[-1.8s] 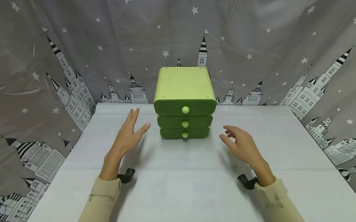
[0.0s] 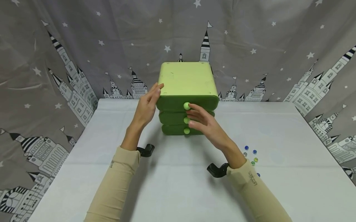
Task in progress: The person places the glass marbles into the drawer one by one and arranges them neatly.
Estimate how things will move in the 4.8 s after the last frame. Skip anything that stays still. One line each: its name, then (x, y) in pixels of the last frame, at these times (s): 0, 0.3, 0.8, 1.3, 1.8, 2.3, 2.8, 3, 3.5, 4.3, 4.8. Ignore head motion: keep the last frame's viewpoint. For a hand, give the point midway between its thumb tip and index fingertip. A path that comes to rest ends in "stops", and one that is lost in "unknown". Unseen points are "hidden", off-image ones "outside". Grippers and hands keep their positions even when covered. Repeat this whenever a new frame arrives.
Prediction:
green top drawer with round knob: (187, 103) (187, 103) (187, 103) (187, 103) (186, 106) (186, 112) (186, 116) (186, 117) stops
right hand: (182, 113) (181, 112) (181, 108) (181, 107) (181, 112) (182, 122) (182, 130) (182, 132) (182, 132) (182, 137) (184, 139)

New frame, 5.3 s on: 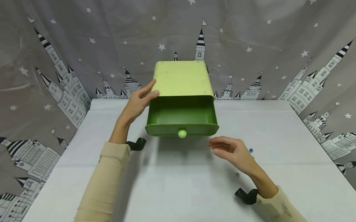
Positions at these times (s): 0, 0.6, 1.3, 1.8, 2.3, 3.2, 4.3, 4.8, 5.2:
right hand: (205, 146) (230, 139) (222, 145) (221, 148) (220, 149) (220, 150) (221, 148) (222, 146) (222, 146)

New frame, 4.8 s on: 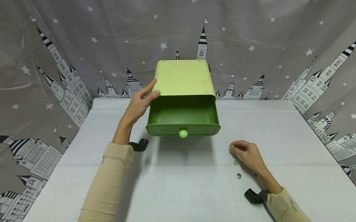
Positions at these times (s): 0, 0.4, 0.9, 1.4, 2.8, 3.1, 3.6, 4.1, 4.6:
yellow-green glass marble: (231, 146) (232, 146) (232, 143) (233, 141) (227, 119) (217, 115) (209, 111) (203, 107) (199, 105)
right hand: (223, 146) (224, 146) (224, 144) (225, 142) (219, 121) (210, 118) (202, 114) (195, 109) (192, 107)

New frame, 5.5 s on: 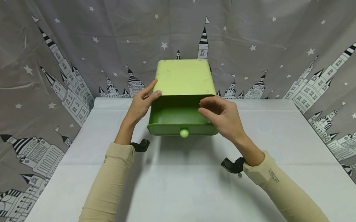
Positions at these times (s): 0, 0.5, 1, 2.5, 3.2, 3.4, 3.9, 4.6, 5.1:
right hand: (193, 108) (196, 109) (209, 112) (247, 126) (248, 132) (247, 133) (242, 140) (239, 143) (239, 144)

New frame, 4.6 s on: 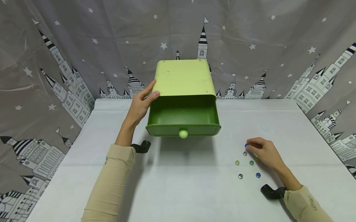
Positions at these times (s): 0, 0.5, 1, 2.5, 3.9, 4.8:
blue glass marble: (246, 146) (247, 145) (247, 145) (248, 142) (248, 142) (253, 130)
right hand: (240, 144) (240, 145) (240, 145) (240, 143) (241, 142) (245, 130)

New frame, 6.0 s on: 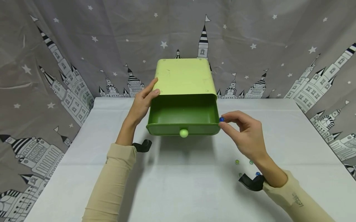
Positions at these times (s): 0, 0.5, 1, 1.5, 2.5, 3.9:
blue glass marble: (221, 119) (204, 110) (198, 109) hidden hidden hidden
right hand: (214, 122) (197, 113) (191, 111) (192, 111) (199, 113) (246, 129)

